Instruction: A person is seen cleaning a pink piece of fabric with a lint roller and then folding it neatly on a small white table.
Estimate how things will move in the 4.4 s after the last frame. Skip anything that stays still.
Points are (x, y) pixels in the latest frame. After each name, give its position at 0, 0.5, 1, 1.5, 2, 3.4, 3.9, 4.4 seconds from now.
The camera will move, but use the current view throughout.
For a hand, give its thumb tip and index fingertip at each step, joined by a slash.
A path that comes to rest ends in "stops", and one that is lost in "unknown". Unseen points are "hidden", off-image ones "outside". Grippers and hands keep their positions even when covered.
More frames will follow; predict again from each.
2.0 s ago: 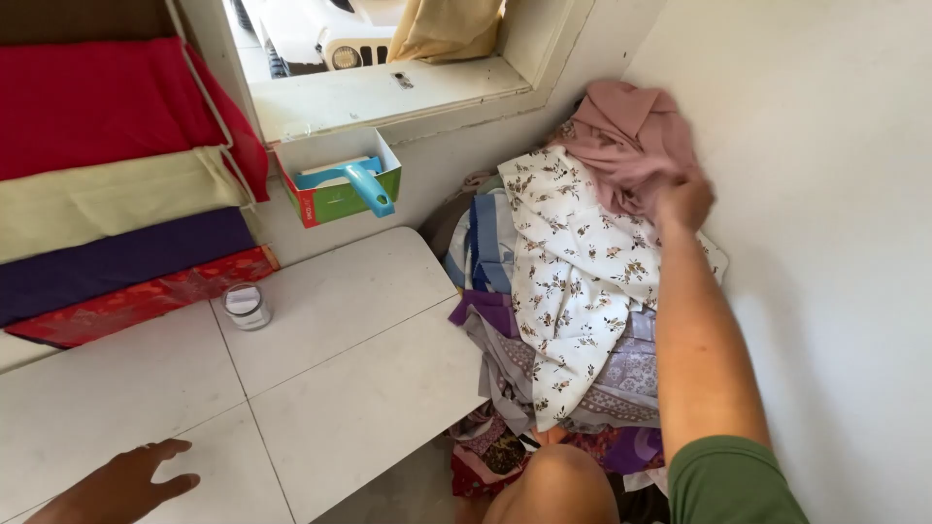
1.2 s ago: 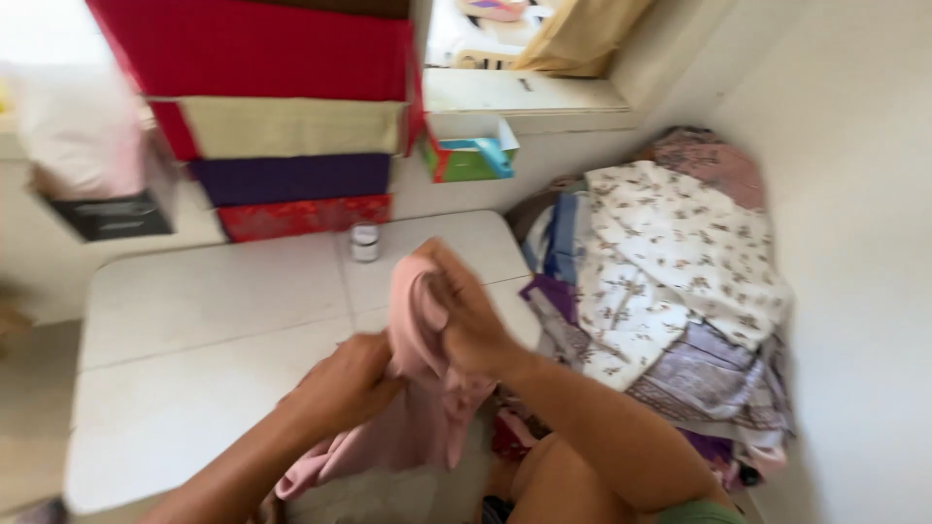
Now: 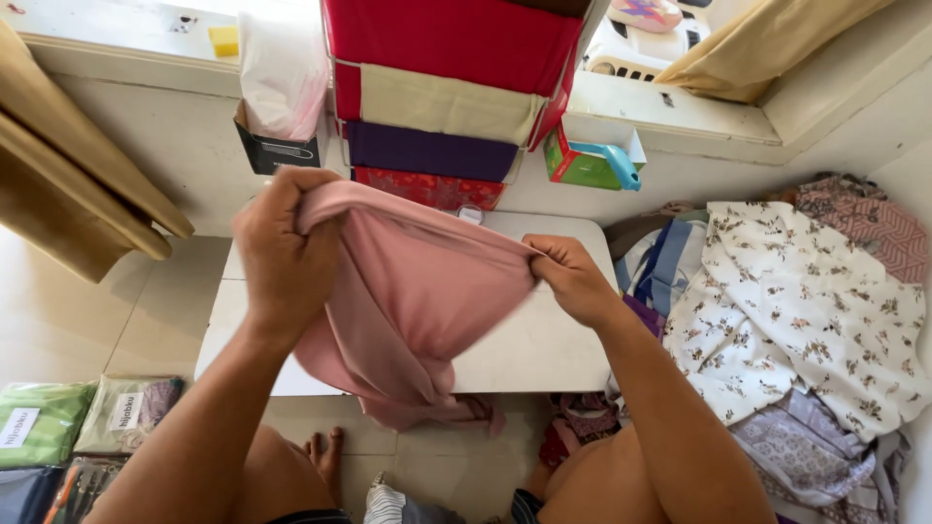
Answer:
pink fabric: (415, 298) (367, 296) (365, 313) (392, 322) (424, 320) (449, 328) (438, 360) (447, 362)
left hand: (331, 198)/(345, 189) outside/(40, 171) outside/(42, 187) (139, 199)/(154, 173) (217, 185)/(199, 213) (393, 238)/(390, 233) (465, 277)/(471, 241) (467, 263)/(469, 223)
right hand: (530, 266)/(515, 275) (594, 363)/(618, 337) (594, 341)/(594, 337) (622, 281)/(619, 293) (698, 195)/(686, 213) (556, 235)/(558, 217) (509, 244)/(512, 230) (504, 244)/(516, 233)

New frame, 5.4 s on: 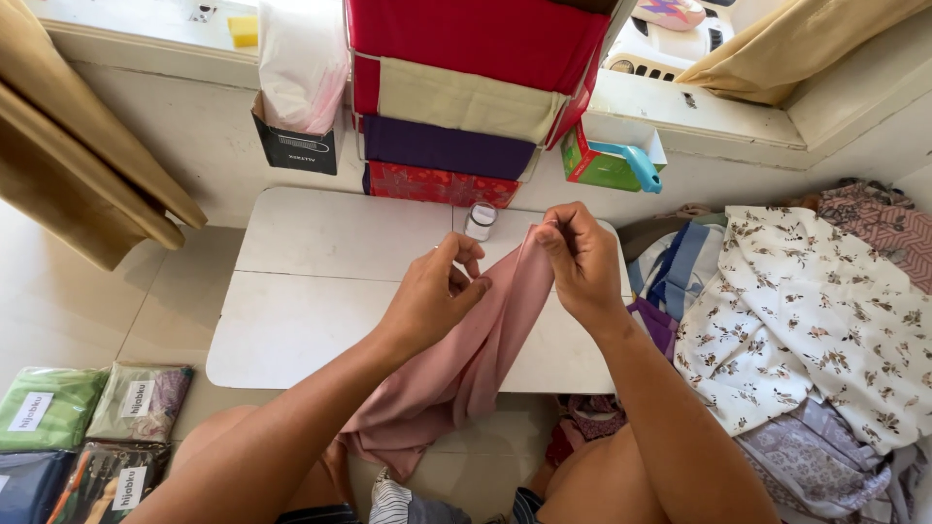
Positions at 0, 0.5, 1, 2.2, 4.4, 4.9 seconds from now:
pink fabric: (459, 357) (471, 373) (480, 372) (459, 333) hidden hidden
small clear jar: (481, 221) (481, 221) (481, 221) (481, 221) (603, 239) (594, 244)
left hand: (482, 289)/(481, 259) (495, 289)/(510, 296) (516, 307)/(503, 326) (451, 316)/(424, 306) unknown
right hand: (539, 225)/(541, 235) (554, 219)/(552, 230) (596, 211)/(587, 220) (660, 232)/(642, 239) (592, 237)/(623, 222) (579, 254)/(617, 240)

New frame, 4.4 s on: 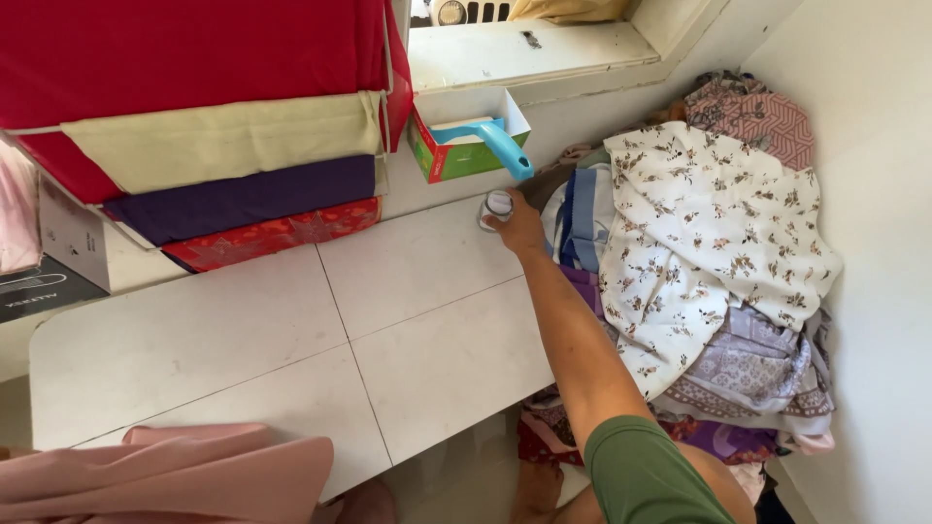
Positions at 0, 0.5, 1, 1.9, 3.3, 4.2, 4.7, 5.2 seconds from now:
pink fabric: hidden hidden (170, 502) outside (266, 418) (281, 431) stops
small clear jar: (497, 210) (489, 221) (495, 210) (460, 266) stops
right hand: (484, 215)/(510, 186) (474, 241)/(509, 210) (462, 218)/(522, 200) (317, 486)/(368, 352) (435, 286)/(440, 280) (442, 259)/(455, 276) (444, 274)/(439, 271) (447, 264)/(438, 234)

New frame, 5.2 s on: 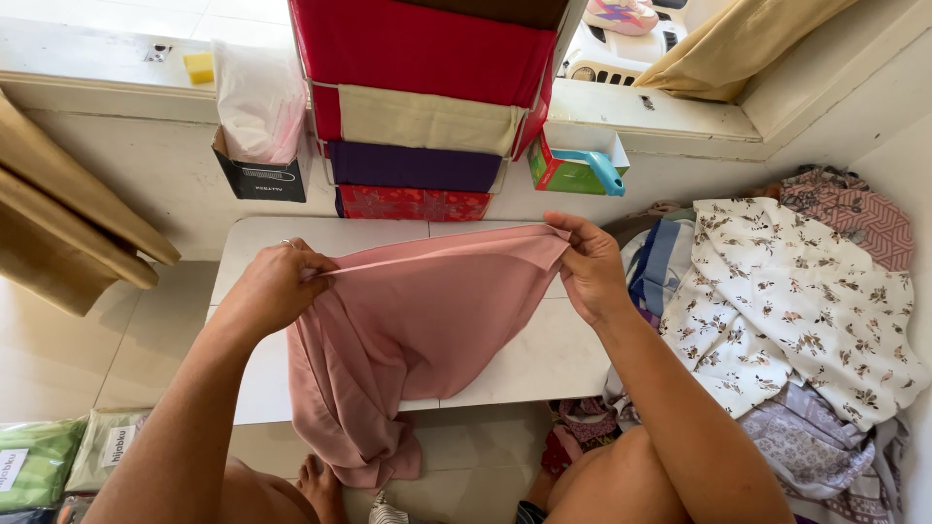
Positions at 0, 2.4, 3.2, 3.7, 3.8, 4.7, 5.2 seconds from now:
pink fabric: (400, 327) (470, 289) (446, 336) (440, 325) (442, 329) (445, 363) (445, 357)
left hand: (324, 283)/(337, 274) (225, 244)/(246, 236) (386, 305)/(398, 300) (358, 296)/(377, 295) (363, 312)/(375, 317) (435, 311)/(421, 353) (421, 290)/(428, 330)
right hand: (549, 237)/(548, 214) (827, 185)/(848, 159) (484, 304)/(483, 304) (548, 257)/(547, 265) (550, 255)/(549, 266) (469, 339)/(467, 269) (478, 312)/(472, 299)

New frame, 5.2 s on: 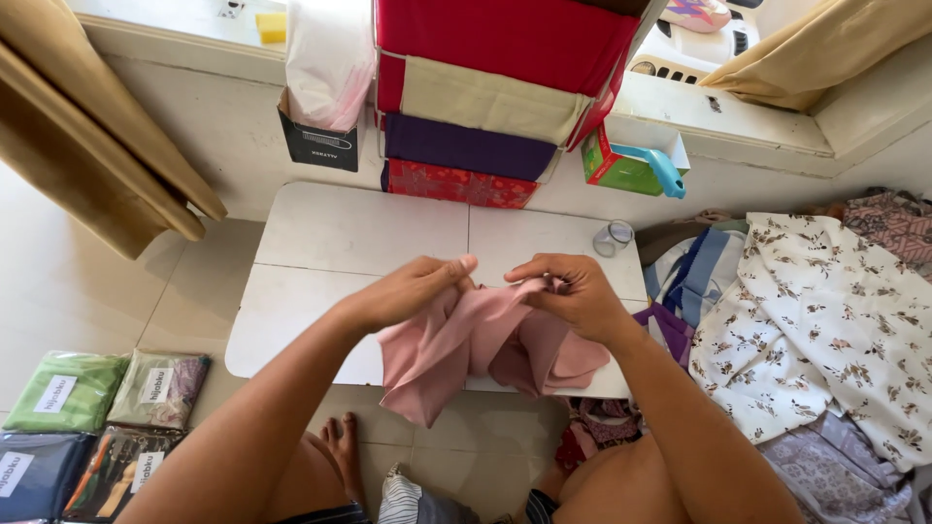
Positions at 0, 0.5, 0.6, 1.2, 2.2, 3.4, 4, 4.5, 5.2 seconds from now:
pink fabric: (481, 342) (468, 340) (467, 336) (483, 340) (467, 344) (475, 341) (480, 349) (464, 329) (454, 332)
left hand: (464, 273)/(465, 313) (451, 242)/(468, 254) (449, 232)/(467, 248) (479, 283)/(477, 253) (450, 257)/(457, 255) (436, 236)/(448, 245) (493, 291)/(487, 281) (408, 224)/(407, 221) (344, 206)/(346, 200)
right hand: (518, 301)/(513, 288) (510, 318)/(501, 307) (504, 319)/(496, 292) (512, 289)/(502, 289) (472, 316)/(471, 289) (518, 279)/(515, 275) (500, 268)/(501, 272) (517, 268)/(549, 213) (599, 282)/(587, 270)

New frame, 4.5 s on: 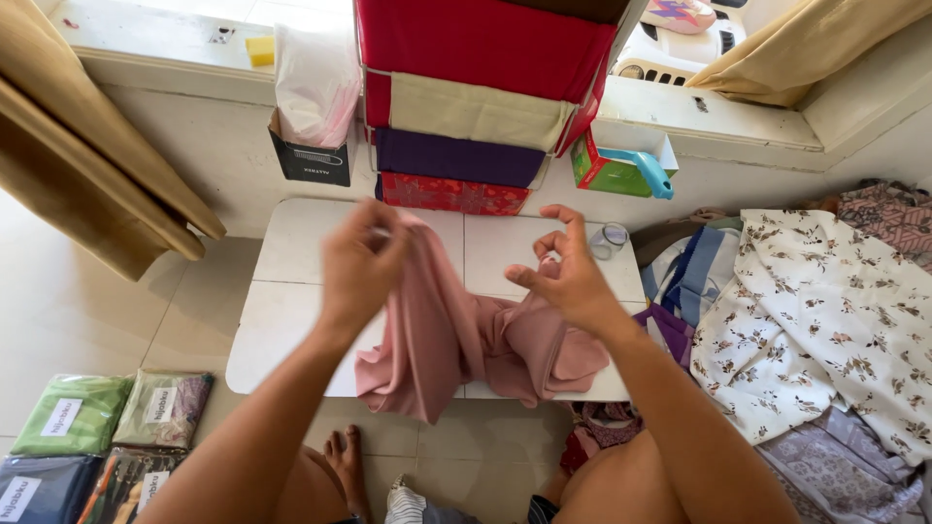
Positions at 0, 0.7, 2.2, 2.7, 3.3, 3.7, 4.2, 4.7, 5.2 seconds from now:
pink fabric: (459, 335) (450, 337) (450, 316) (464, 345) (458, 321) (458, 348) stops
left hand: (401, 232)/(399, 229) (337, 216)/(339, 210) (47, 160)/(55, 156) (246, 221)/(259, 222) (370, 208)/(368, 209) (466, 299)/(459, 301) (475, 296)/(470, 313) (480, 311)/(480, 304) (470, 304)/(475, 292)
right hand: (509, 272)/(541, 217) (594, 283)/(581, 271) (899, 223)/(873, 218) (730, 258)/(722, 244) (620, 252)/(623, 243) (500, 298)/(502, 282) (492, 295)/(493, 288) (483, 304)/(484, 300) (488, 295)/(495, 277)

